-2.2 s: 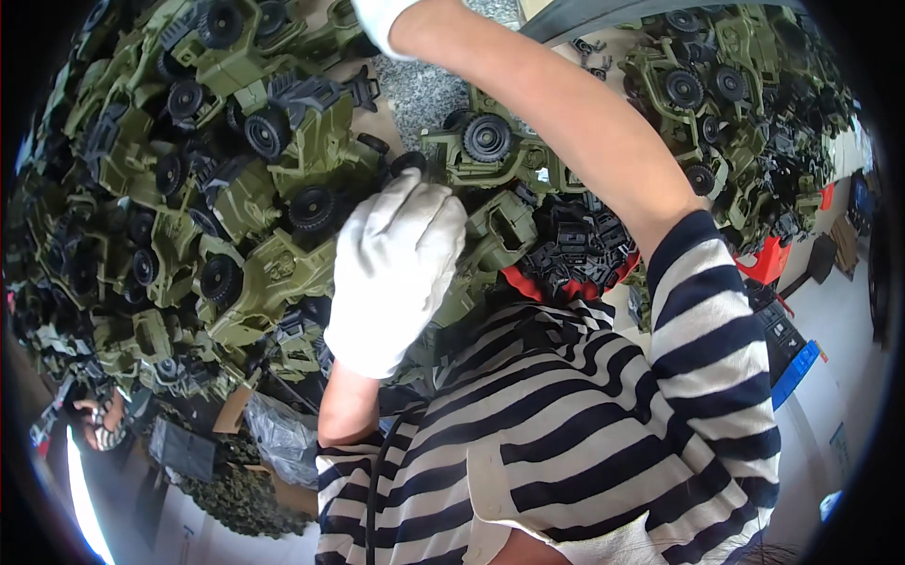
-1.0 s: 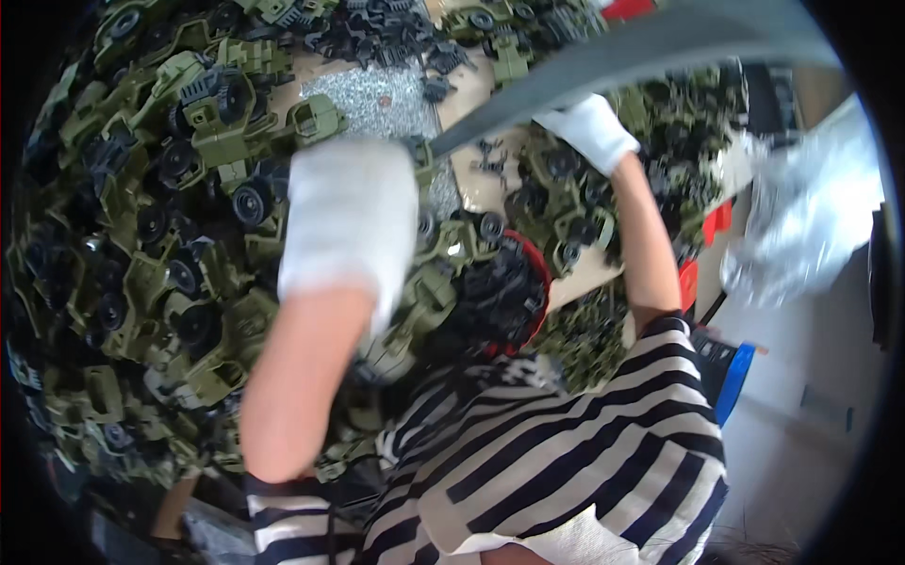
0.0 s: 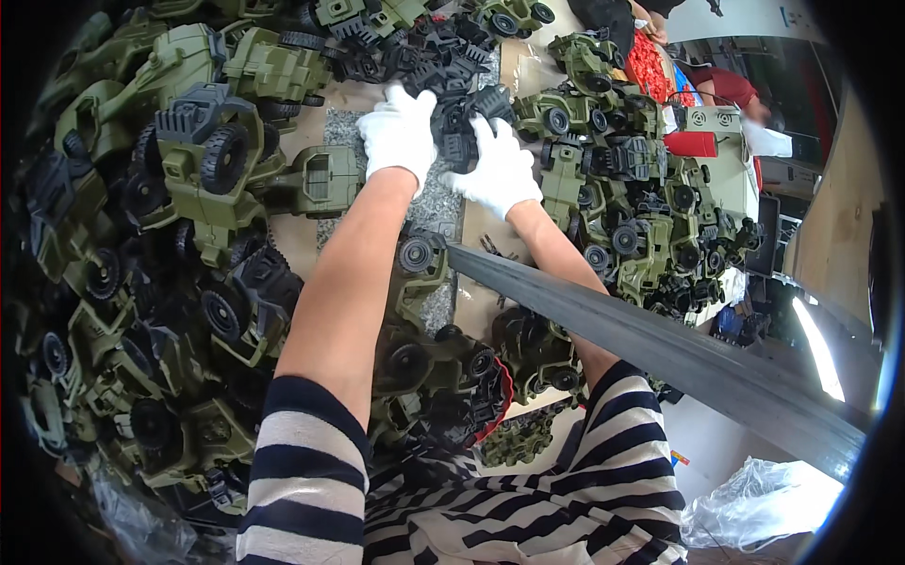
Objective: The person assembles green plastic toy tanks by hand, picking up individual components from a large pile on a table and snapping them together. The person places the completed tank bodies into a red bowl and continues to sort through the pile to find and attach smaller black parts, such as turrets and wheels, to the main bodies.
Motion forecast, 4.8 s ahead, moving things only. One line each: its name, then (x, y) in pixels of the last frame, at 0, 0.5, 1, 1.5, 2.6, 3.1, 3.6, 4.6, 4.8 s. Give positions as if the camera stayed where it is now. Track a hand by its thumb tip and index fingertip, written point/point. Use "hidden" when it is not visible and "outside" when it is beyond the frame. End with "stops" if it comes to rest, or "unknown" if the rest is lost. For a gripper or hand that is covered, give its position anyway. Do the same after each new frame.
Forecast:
handful of black plastic parts: (455, 120) (462, 126) (482, 315) (491, 465) hidden hidden hidden hidden hidden
handful of black plastic parts: (431, 54) (431, 54) (431, 54) (431, 54) (431, 54) (429, 79) (434, 116) (441, 73) (473, 66)
left hand: (421, 139)/(422, 102) (437, 151)/(432, 116) (500, 379)/(487, 355) (440, 474)/(456, 450) (375, 140)/(363, 119) (422, 135)/(395, 77) (410, 161)/(402, 78) (445, 103)/(401, 66) (447, 121)/(410, 76)
right hand: (449, 175)/(480, 108) (457, 167)/(478, 113) (586, 364)/(601, 325) (466, 456)/(493, 407) (506, 84)/(523, 64) (429, 86)/(444, 42) (453, 161)/(443, 73) (472, 95)/(465, 74) (526, 72)/(526, 50)

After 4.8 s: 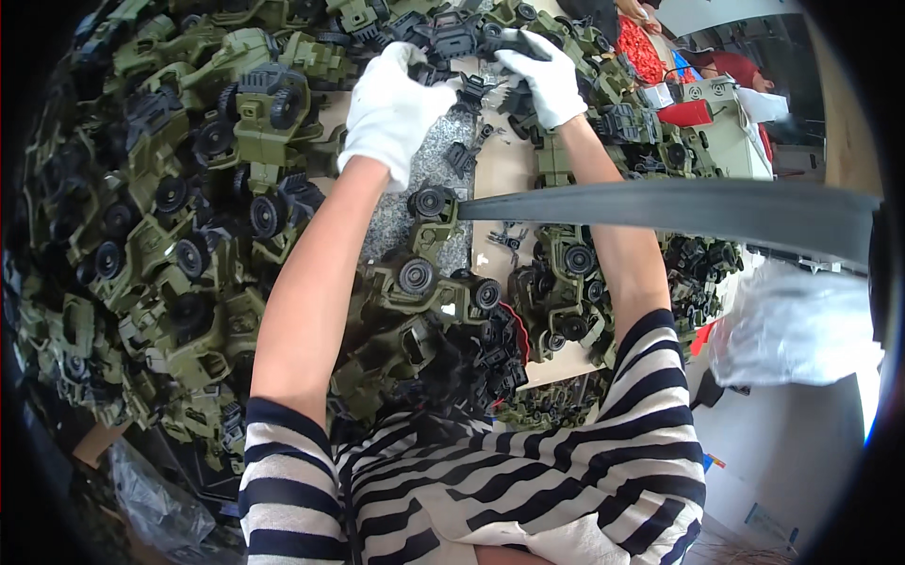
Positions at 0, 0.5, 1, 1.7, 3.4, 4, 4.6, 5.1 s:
handful of black plastic parts: (467, 54) (483, 362) (499, 355) hidden hidden hidden hidden hidden
green toy vehicle: hidden hidden hidden hidden (480, 131) (503, 92) stops
left hand: (446, 90)/(418, 62) (457, 392)/(458, 372) (455, 412)/(474, 398) (409, 436)/(413, 420) (427, 110)/(410, 88) (423, 106)/(417, 98) (425, 117)/(415, 108) (427, 108)/(431, 99)
right hand: (508, 55)/(508, 39) (683, 136)/(676, 129) (518, 347)/(530, 321) (525, 362)/(539, 335) (492, 116)/(499, 101) (465, 89)/(459, 78) (461, 172)/(457, 154) (456, 150)/(460, 124)

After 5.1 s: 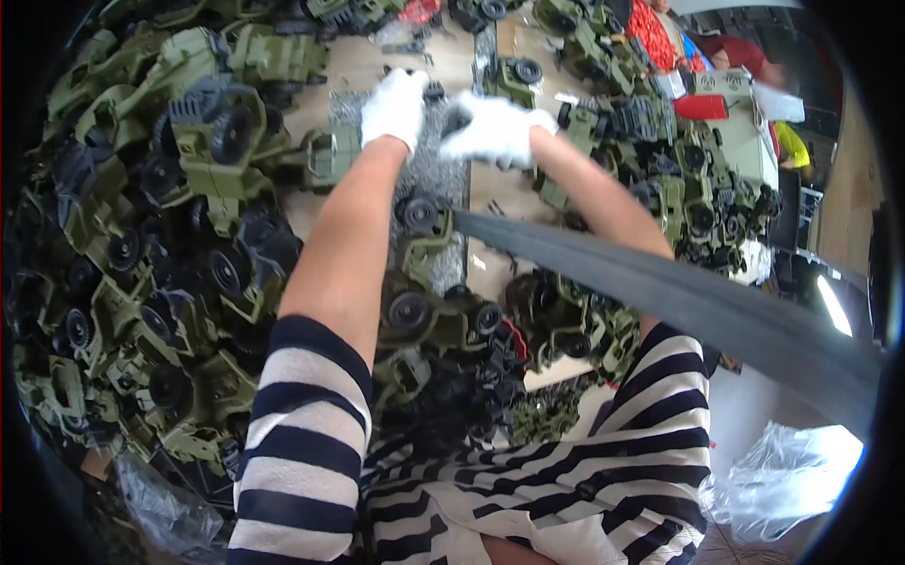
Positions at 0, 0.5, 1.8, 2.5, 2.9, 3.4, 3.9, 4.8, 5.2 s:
red bowl of black parts: (474, 379) (474, 379) (466, 381) (440, 343) (439, 345) (441, 344) (459, 353) (427, 396) (340, 452)
small bunch of black plastic parts: (428, 88) (399, 139) hidden hidden hidden hidden hidden hidden hidden
green toy vehicle: (374, 399) (374, 399) (418, 436) hidden hidden hidden hidden hidden hidden
black plastic grille part: hidden hidden hidden hidden hidden hidden (485, 410) (497, 430) (418, 475)
left hand: (414, 95)/(418, 83) (450, 115)/(453, 98) (363, 463)/(392, 438) (418, 328)/(378, 296) (418, 318)/(397, 297) (425, 317)/(404, 296) (444, 328)/(395, 301) (372, 403)/(332, 366) (295, 493)/(262, 447)
right hand: (449, 148)/(453, 114) (588, 312)/(598, 258) (489, 410)/(514, 369) (535, 398)/(544, 380) (524, 369)/(503, 350) (526, 372)/(503, 345) (544, 388)/(516, 367) (535, 428)/(494, 395) (414, 481)/(371, 455)

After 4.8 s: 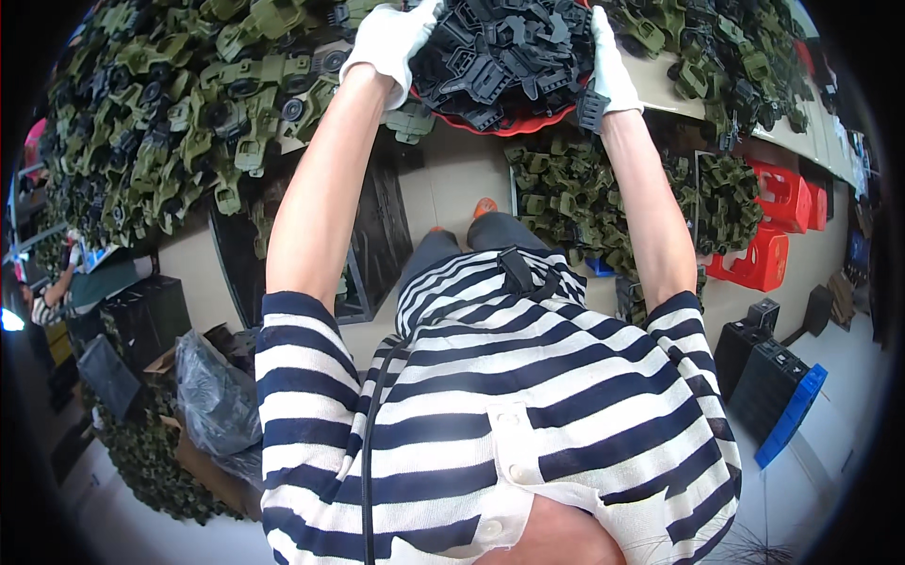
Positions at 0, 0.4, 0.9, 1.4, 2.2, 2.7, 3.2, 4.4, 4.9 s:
red bowl of black parts: (498, 54) (395, 116) (296, 265) (206, 313) (116, 286) (96, 269) (97, 247) (87, 234) (90, 238)
black plastic grille part: (591, 110) (500, 155) (375, 248) (245, 298) (135, 288) (135, 288) (135, 288) (135, 288) (171, 256)
left hand: outside/(403, 26) (329, 87)/(316, 107) (244, 271)/(254, 286) (178, 318)/(193, 325) (105, 295)/(118, 305) (90, 279)/(100, 287) (91, 250)/(97, 254) (78, 224)/(79, 218) (137, 246)/(140, 240)
right hand: (596, 12)/(550, 11) (472, 53)/(429, 64) (300, 199)/(297, 215) (193, 271)/(201, 280) (101, 257)/(111, 260) (80, 251)/(89, 250) (90, 230)/(101, 225) (182, 272)/(189, 274) (216, 251)/(227, 255)

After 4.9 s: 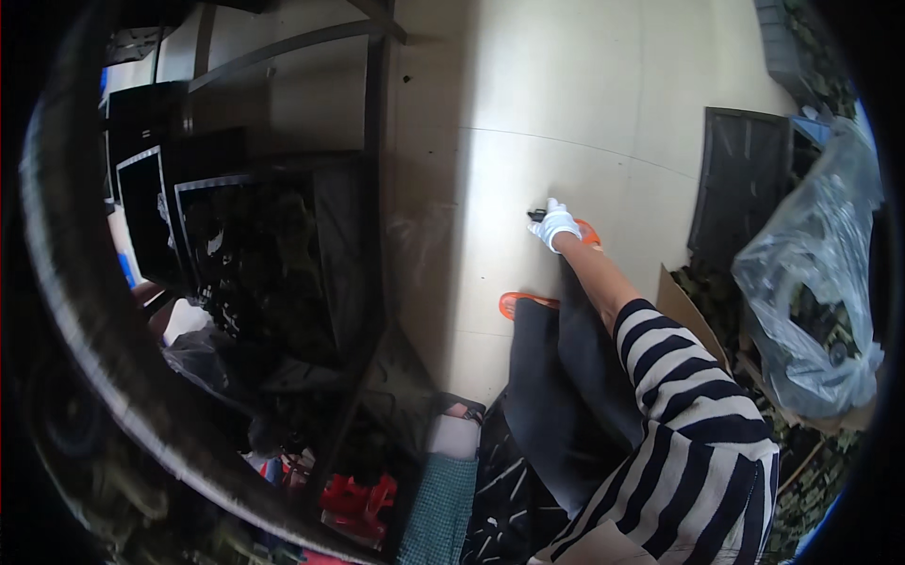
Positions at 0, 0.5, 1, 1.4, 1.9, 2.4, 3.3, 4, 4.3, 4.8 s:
red bowl of black parts: (333, 530) (345, 527) (358, 525) (377, 539) (377, 537) (373, 547) (415, 547) (448, 558) (433, 553) outside
black plastic grille part: (537, 215) (570, 244) outside outside hidden hidden hidden hidden hidden hidden
pair of black plastic parts: hidden hidden hidden outside outside outside outside (325, 549) outside hidden
left hand: (419, 424)/(410, 411) (449, 391)/(439, 379) (343, 547)/(340, 539) outside/(355, 553) (368, 535)/(361, 523) (371, 552)/(365, 543) (423, 564)/(421, 549) outside/(452, 558) outside/(440, 557) outside
right hand: (533, 226)/(551, 207) (524, 227)/(525, 227) (613, 392)/(596, 371) outside (341, 557)/(348, 516) (334, 554)/(337, 525) (326, 561)/(344, 534) (339, 540)/(328, 529) outside unknown

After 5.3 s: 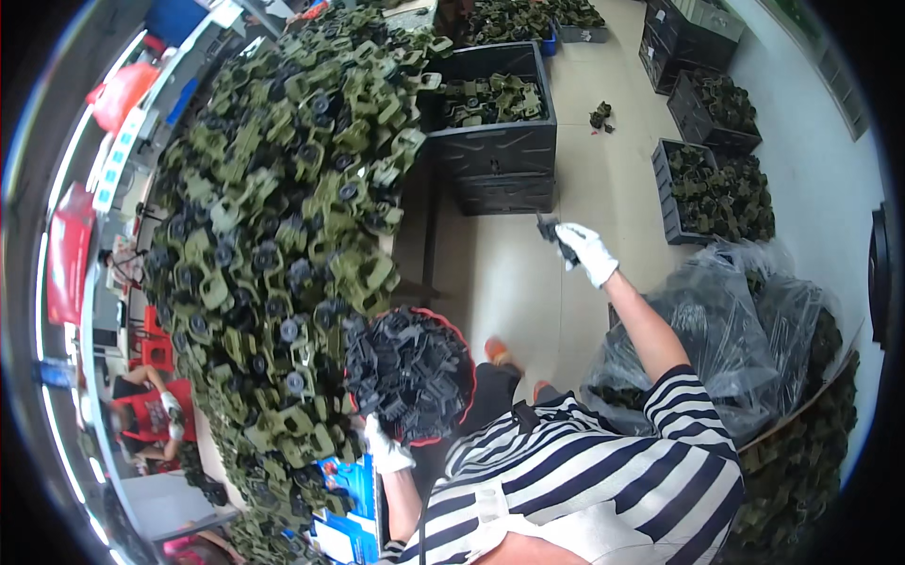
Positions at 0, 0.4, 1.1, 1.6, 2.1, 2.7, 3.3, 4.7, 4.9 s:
red bowl of black parts: (410, 376) (463, 183) (531, 65) (465, 20) (427, 20) (411, 29) hidden (410, 20) (410, 20)
pair of black plastic parts: (557, 240) (632, 170) (624, 62) (545, 2) outside hidden hidden hidden hidden
green toy vehicle with black wheels: (601, 117) (601, 117) (601, 117) (601, 117) (601, 117) (601, 117) (601, 117) (508, 59) (487, 55)
left hand: (369, 409)/(377, 393) (422, 190)/(430, 188) (507, 69)/(508, 73) (454, 24)/(454, 30) (428, 28)/(426, 37) (409, 38)/(415, 49) (505, 50)/(498, 55) (520, 6)/(503, 20) (488, 5)/(480, 16)
right hand: (559, 228)/(554, 233) (637, 167)/(631, 174) (624, 61)/(623, 68) (544, 4)/(544, 10) (423, 5)/(420, 7) outside (604, 101)/(612, 108) (516, 17)/(507, 25) (483, 2)/(474, 11)

